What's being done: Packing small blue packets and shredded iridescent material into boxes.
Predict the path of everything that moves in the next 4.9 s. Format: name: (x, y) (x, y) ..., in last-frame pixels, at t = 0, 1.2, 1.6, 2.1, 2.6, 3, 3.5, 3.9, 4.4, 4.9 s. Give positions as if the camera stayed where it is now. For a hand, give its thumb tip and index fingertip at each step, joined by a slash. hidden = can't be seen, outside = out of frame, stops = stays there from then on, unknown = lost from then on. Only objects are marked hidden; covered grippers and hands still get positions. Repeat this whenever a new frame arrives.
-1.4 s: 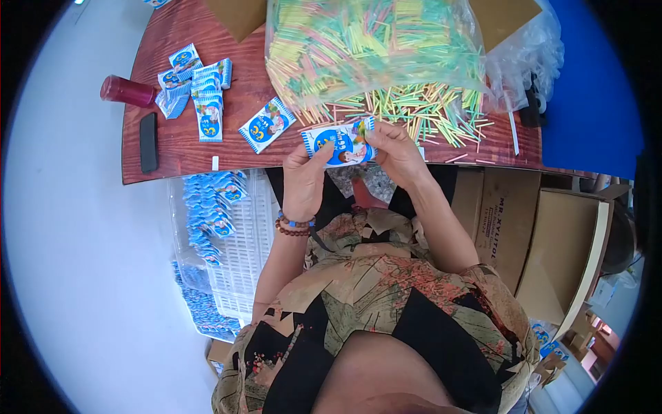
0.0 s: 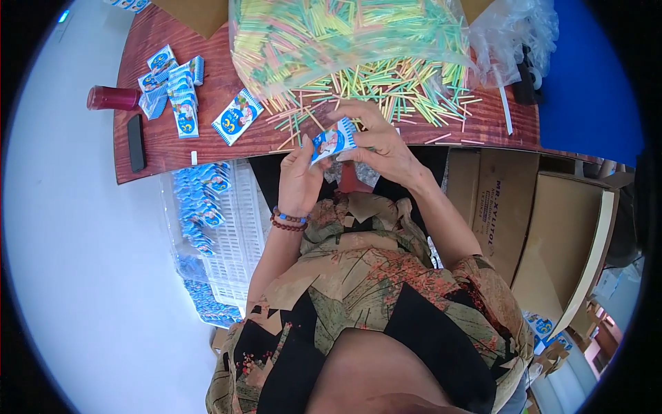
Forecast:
small blue packet: (332, 142) (319, 143) (320, 143) (322, 144) (322, 145) (328, 121) (333, 93) (335, 95) (328, 100) (314, 97)
bunch of colorful candy straws: hidden hidden hidden (407, 63) (390, 76) (401, 67) (384, 59) (391, 63) (370, 81) hidden
left hand: (304, 137)/(317, 143) (294, 148)/(306, 155) (296, 148)/(308, 154) (297, 148)/(309, 154) (298, 149)/(310, 153) (301, 127)/(312, 134) (305, 96)/(318, 95) (308, 97)/(320, 97) (303, 104)/(313, 97) (297, 99)/(306, 86)
right hand: (343, 157)/(337, 145) (387, 89)/(379, 76) (390, 83)/(382, 73) (392, 68)/(386, 63) (385, 74)/(377, 69) (405, 57)/(398, 52) (384, 49)/(377, 45) (405, 50)/(392, 45) (385, 73)/(378, 66) (346, 65)/(315, 52)

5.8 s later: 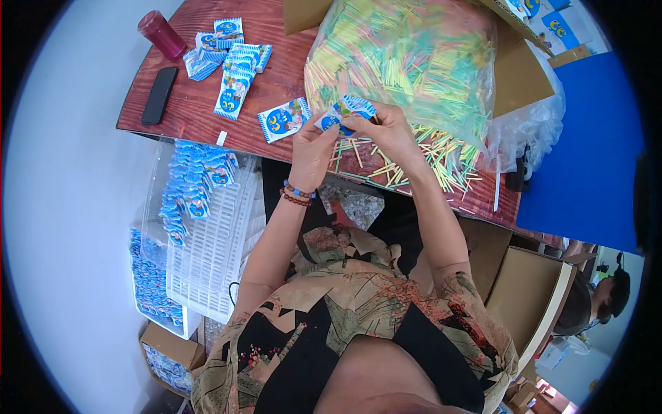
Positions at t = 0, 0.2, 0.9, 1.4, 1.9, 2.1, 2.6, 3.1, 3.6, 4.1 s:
small blue packet: (344, 115) (328, 113) (284, 108) (233, 96) (231, 101) stops
small blue packet: (283, 120) (283, 120) (283, 120) (283, 120) (291, 120) (288, 119) (274, 97) (343, 148) (353, 162) (358, 172)
left hand: (328, 124)/(332, 109) (320, 123)/(318, 111) (268, 128)/(271, 120) (237, 125)/(221, 118) (279, 122)/(262, 109) (279, 122)/(263, 117) (259, 110)/(258, 108) (317, 132)/(328, 133) (343, 156)/(350, 153) (353, 170)/(356, 165)
right hand: (348, 121)/(343, 115) (344, 114)/(340, 113) (304, 100)/(299, 101) (245, 87)/(251, 94) (303, 97)/(300, 100) (317, 121)/(315, 118) (316, 122)/(317, 114) (369, 146)/(364, 151) (376, 157)/(372, 158) (376, 170)/(372, 167)

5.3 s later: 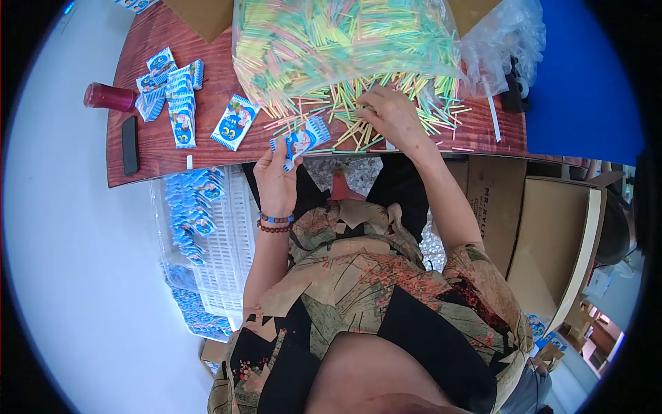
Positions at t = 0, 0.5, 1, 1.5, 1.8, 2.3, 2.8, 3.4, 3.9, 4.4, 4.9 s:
small blue packet: (301, 140) (290, 143) (291, 144) (291, 144) (289, 144) (291, 143) (293, 144) (314, 120) (317, 108) (313, 111) (295, 100)
bunch of colorful candy straws: hidden hidden hidden hidden hidden (367, 77) (357, 91) (372, 73) (359, 70) (348, 89) hidden
left hand: (278, 144)/(287, 142) (269, 148)/(279, 146) (271, 149)/(277, 147) (272, 150)/(279, 146) (271, 151)/(277, 147) (270, 150)/(277, 147) (271, 150)/(278, 148) (290, 125)/(302, 124) (296, 113)/(308, 114) (291, 115)/(300, 110) (280, 110)/(288, 95)
right hand: (363, 113)/(366, 104) (359, 120)/(349, 88) (351, 101)/(347, 82) (352, 101)/(336, 76) (352, 96)/(333, 76) (359, 82)/(354, 75) (350, 92)/(348, 90) (384, 60)/(379, 57) (372, 59)/(368, 55) (357, 80)/(354, 77) (311, 88)/(298, 65)

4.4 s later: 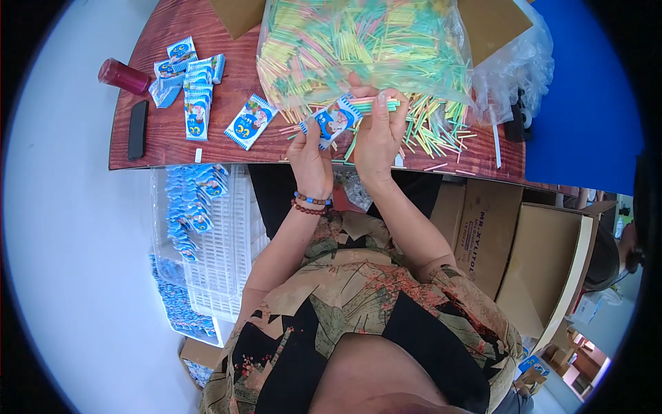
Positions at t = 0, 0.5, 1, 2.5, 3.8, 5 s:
small blue packet: (333, 121) (318, 108) (279, 106) (194, 126) stops
small blue packet: (250, 121) (250, 121) (250, 121) (252, 118) (324, 158) (332, 161)
left hand: (311, 121)/(320, 118) (301, 115)/(309, 102) (269, 114)/(276, 97) (237, 122)/(231, 128) (294, 147)/(298, 142) (304, 154)/(313, 151)
right hand: (382, 97)/(379, 93) (338, 98)/(328, 74) (295, 105)/(290, 95) (266, 117)/(267, 101) (344, 149)/(338, 147) (356, 165)/(350, 147)

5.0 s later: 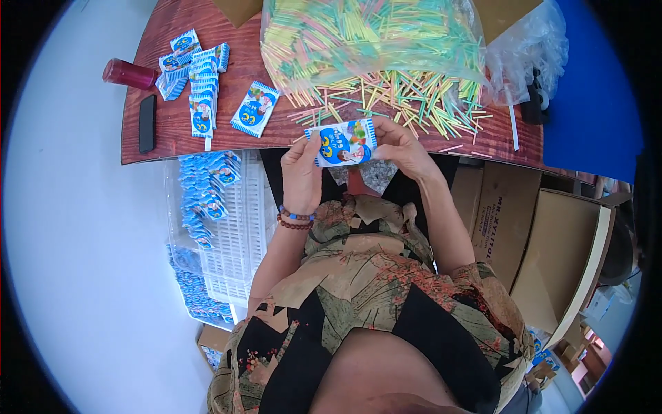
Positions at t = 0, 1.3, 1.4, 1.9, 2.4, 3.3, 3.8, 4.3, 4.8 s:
small blue packet: (342, 143) (344, 144) (345, 145) (342, 147) (341, 144) (347, 123) (339, 123) stops
left hand: (314, 136)/(322, 133) (323, 139)/(329, 136) (324, 141)/(328, 136) (326, 142)/(329, 139) (315, 137)/(328, 139) (317, 115)/(331, 124) (310, 120)/(324, 127) (309, 125)/(323, 132) (308, 126)/(321, 132)
right hand: (367, 147)/(360, 129) (362, 142)/(360, 140) (360, 140)/(357, 137) (359, 141)/(360, 143) (365, 152)/(364, 137) (401, 37)/(399, 29) (424, 76)/(410, 62) (415, 70)/(401, 55) (402, 67)/(400, 58)

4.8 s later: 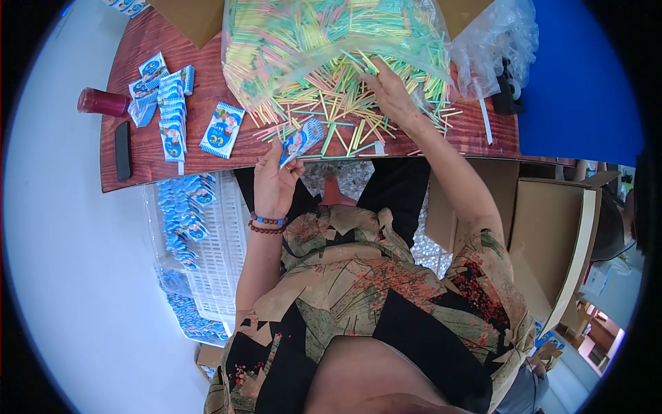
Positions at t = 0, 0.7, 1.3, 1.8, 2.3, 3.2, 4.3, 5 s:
small blue packet: (301, 141) (297, 141) (300, 128) (290, 134) (277, 134) (263, 129) (189, 131) (183, 123)
bunch of colorful candy straws: (364, 64) (346, 91) (351, 87) (322, 106) hidden hidden hidden hidden
left hand: (273, 144)/(286, 148) (271, 144)/(282, 151) (273, 134)/(289, 136) (263, 140)/(277, 133) (254, 135)/(268, 126) (238, 139)/(250, 127) (189, 156)/(173, 159) (193, 123)/(154, 130)
right hand: (362, 74)/(359, 64) (338, 97)/(335, 92) (360, 77)/(350, 73) (337, 95)/(324, 88) (297, 112)/(281, 96) (298, 91)/(297, 75) (188, 123)/(187, 105) (169, 94)/(178, 78)

